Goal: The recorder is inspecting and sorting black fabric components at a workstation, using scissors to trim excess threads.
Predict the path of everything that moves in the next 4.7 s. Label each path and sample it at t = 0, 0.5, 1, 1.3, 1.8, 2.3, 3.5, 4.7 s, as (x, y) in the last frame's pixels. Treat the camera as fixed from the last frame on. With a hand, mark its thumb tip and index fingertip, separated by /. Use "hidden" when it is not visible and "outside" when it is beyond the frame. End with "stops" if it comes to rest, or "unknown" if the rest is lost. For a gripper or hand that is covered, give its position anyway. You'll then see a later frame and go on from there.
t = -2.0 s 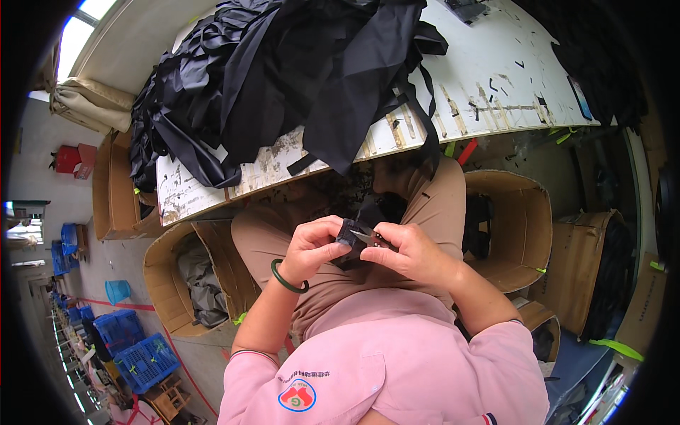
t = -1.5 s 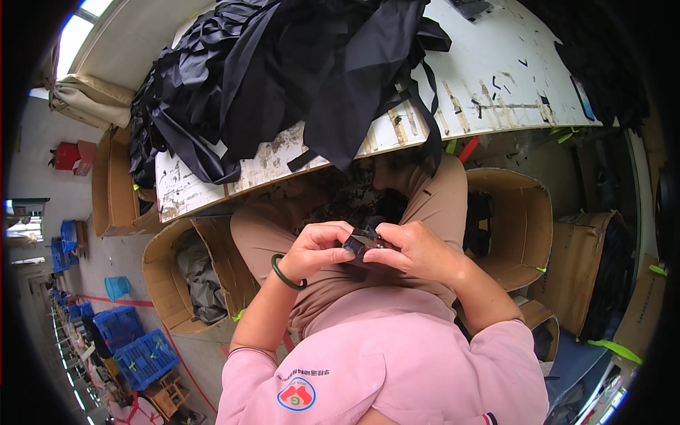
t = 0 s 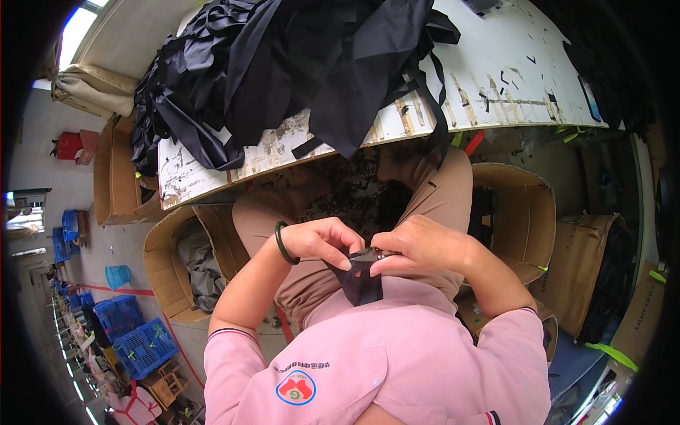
small thread snips: (376, 255) (385, 236) (380, 234) (377, 233) (390, 215) (544, 215) (446, 62) (429, 162)
black fabric piece with strap: (360, 278) (359, 232) (362, 230) (363, 229) (371, 228) (439, 217) hidden hidden
black fabric piece with strap: (355, 90) (355, 90) (355, 90) (355, 90) (355, 90) (355, 90) (392, 169) (377, 174)
left hand: (349, 270)/(353, 271) (353, 233)/(358, 229) (358, 239)/(363, 233) (360, 240)/(365, 234) (363, 237)/(366, 230) (351, 131)/(328, 95) (391, 279)/(402, 277) (350, 207)/(362, 197)
right hand: (378, 272)/(395, 255) (377, 257)/(397, 244) (373, 253)/(392, 243) (372, 252)/(389, 239) (378, 239)/(393, 229) (534, 212)/(539, 216) (429, 60)/(415, 60) (408, 171)/(399, 173)

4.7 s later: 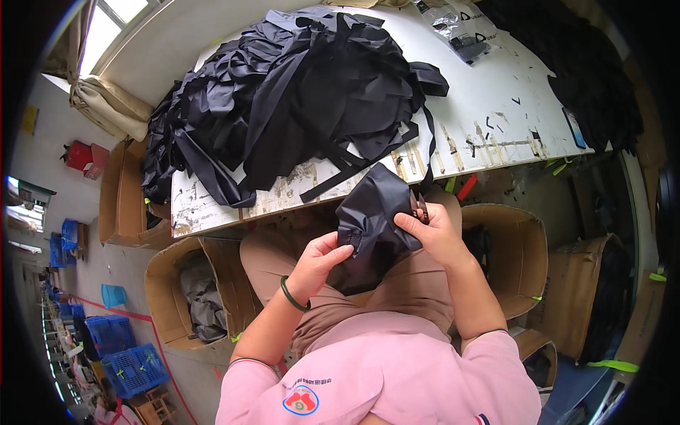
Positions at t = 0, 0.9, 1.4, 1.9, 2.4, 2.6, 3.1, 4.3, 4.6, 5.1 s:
small thread snips: (419, 207) (386, 235) (383, 249) (386, 240) (395, 215) (374, 246) (364, 258) (379, 261) (379, 267) (382, 270)
black fabric piece with strap: (374, 218) (355, 262) (361, 273) (364, 276) (358, 267) (353, 260) (353, 239) (360, 264) (365, 274) (366, 278)
left hand: (350, 247)/(361, 239) (342, 244)/(335, 225) (352, 247)/(354, 242) (357, 265)/(360, 258) (350, 259)/(344, 257) (345, 252)/(342, 248) (346, 256)/(345, 251) (351, 271)/(353, 264) (353, 279)/(357, 271) (353, 283)/(357, 278)
right hand: (400, 215)/(393, 217) (371, 247)/(376, 239) (367, 256)/(373, 248) (369, 252)/(376, 245) (379, 229)/(389, 216) (370, 261)/(374, 263) (351, 273)/(365, 265) (371, 276)/(387, 270) (376, 284)/(394, 268) (379, 285)/(397, 274)

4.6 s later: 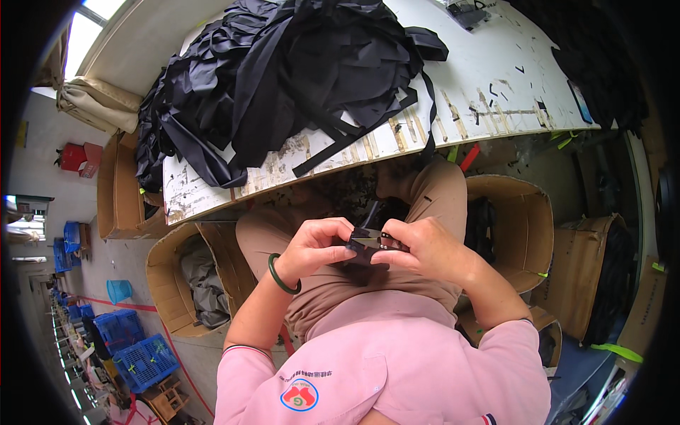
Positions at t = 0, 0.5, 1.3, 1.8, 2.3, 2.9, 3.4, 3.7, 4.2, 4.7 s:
small thread snips: (379, 242) (382, 245) (387, 258) (391, 258) (387, 269) (384, 269) (380, 274) (380, 275) (382, 274) (381, 269)
black fabric piece with strap: (363, 252) (364, 256) (370, 267) (371, 274) (370, 288) stops
left hand: (352, 256)/(356, 248) (352, 261)/(356, 256) (353, 272)/(358, 268) (353, 278)/(359, 275) (351, 285)/(359, 284) stops
right hand: (377, 261)/(396, 243) (380, 262)/(399, 249) (384, 278)/(401, 261) (390, 274)/(405, 259) (393, 287)/(403, 267) (391, 285)/(402, 264) (387, 291)/(398, 272) (388, 293)/(399, 272) (390, 290)/(401, 268) (387, 283)/(404, 265)

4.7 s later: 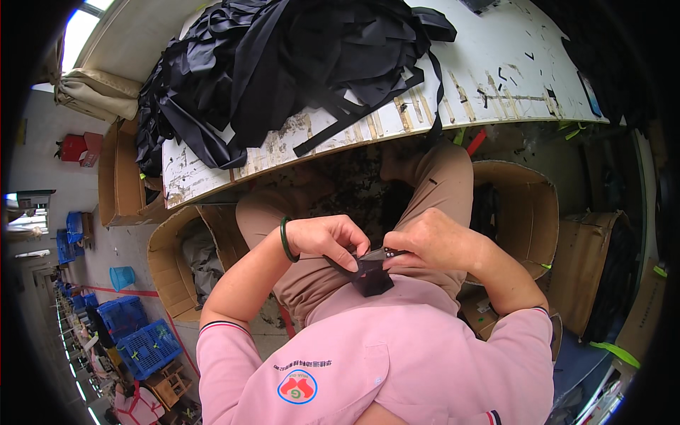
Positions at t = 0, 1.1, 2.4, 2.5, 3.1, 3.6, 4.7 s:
small thread snips: (384, 253) (390, 229) (542, 211) (548, 220) (487, 172) (378, 97) (428, 107)
black fabric piece with strap: (370, 277) (372, 235) (440, 218) (445, 219) hidden hidden hidden
black fabric piece with strap: hidden hidden hidden hidden (323, 101) (345, 138) (265, 221)
left hand: (355, 272)/(363, 271) (368, 234)/(372, 229) (340, 115)/(323, 81) (315, 84)/(292, 55) (288, 100)/(290, 98) (341, 159)/(329, 137) (216, 252)/(218, 211)
right hand: (390, 268)/(407, 249) (387, 249)/(406, 233) (524, 208)/(527, 212) (536, 214)/(537, 218) (476, 167)/(468, 165) (362, 100)/(358, 91) (411, 98)/(405, 97)

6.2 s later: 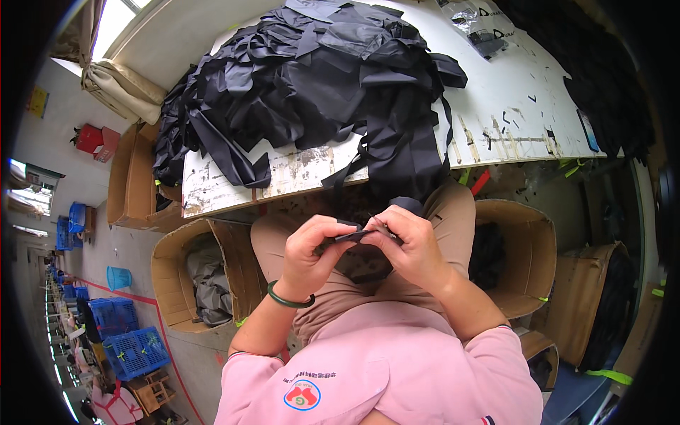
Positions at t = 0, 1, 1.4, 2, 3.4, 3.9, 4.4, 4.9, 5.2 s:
small thread snips: (384, 228) (399, 219) (396, 208) (367, 245) (382, 248) (387, 254) (388, 260) (390, 277) (388, 282)
black fabric piece with strap: (364, 250) (375, 265) (367, 258) (350, 247) (365, 256) (369, 264) (372, 274) (369, 292) (366, 296)
left hand: (348, 245)/(351, 231) (362, 258)/(366, 250) (354, 252)/(354, 240) (350, 242)/(347, 240) (356, 256)/(354, 252) (359, 266)/(362, 260) (360, 275)/(365, 269) (351, 286)/(359, 283) (351, 292)/(358, 288)
right hand: (372, 237)/(375, 229) (376, 240)/(381, 232) (379, 219)/(388, 205) (363, 255)/(370, 265) (374, 259)/(391, 260) (382, 272)/(403, 259) (382, 276)/(405, 267) (386, 295)/(403, 279) (386, 300)/(400, 282)

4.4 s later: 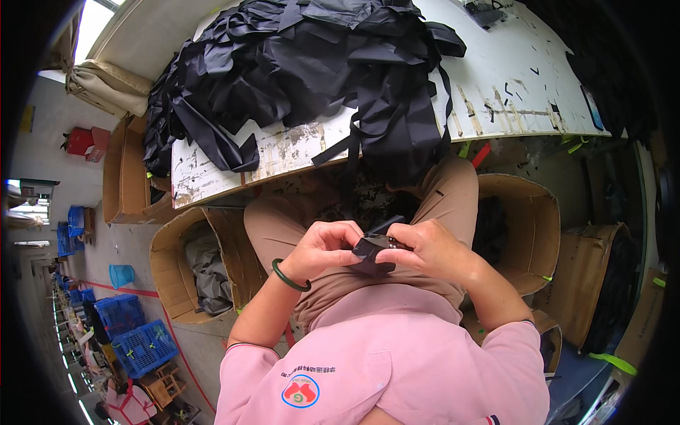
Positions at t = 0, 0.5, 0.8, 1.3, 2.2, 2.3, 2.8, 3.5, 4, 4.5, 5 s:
small thread snips: (387, 242) (389, 261) (388, 266) (384, 266) (391, 242) (388, 240) (385, 236) (467, 226) (451, 165) (435, 120) (374, 203)
black fabric piece with strap: (371, 255) (368, 274) (365, 279) (364, 282) (364, 245) (365, 243) (368, 241) (401, 237) (497, 245) hidden hidden
black fabric piece with strap: hidden hidden hidden hidden hidden hidden hidden (413, 138) (413, 138) (413, 138) (409, 117)
left hand: (357, 259)/(362, 253) (348, 272)/(356, 268) (348, 278)/(355, 273) (350, 280)/(355, 276) (363, 239)/(365, 234) (364, 237)/(366, 232) (367, 242)/(370, 236) (392, 226)/(394, 209) (370, 98)/(350, 84) (364, 108)/(361, 105) (408, 154)/(393, 142)
right hand: (381, 260)/(405, 249) (385, 281)/(404, 262) (386, 286)/(400, 265) (384, 283)/(400, 264) (383, 262)/(403, 245) (379, 261)/(401, 243) (381, 256)/(399, 243) (453, 234)/(460, 230) (544, 260)/(551, 259) (430, 138)/(428, 132) (385, 205)/(372, 189)

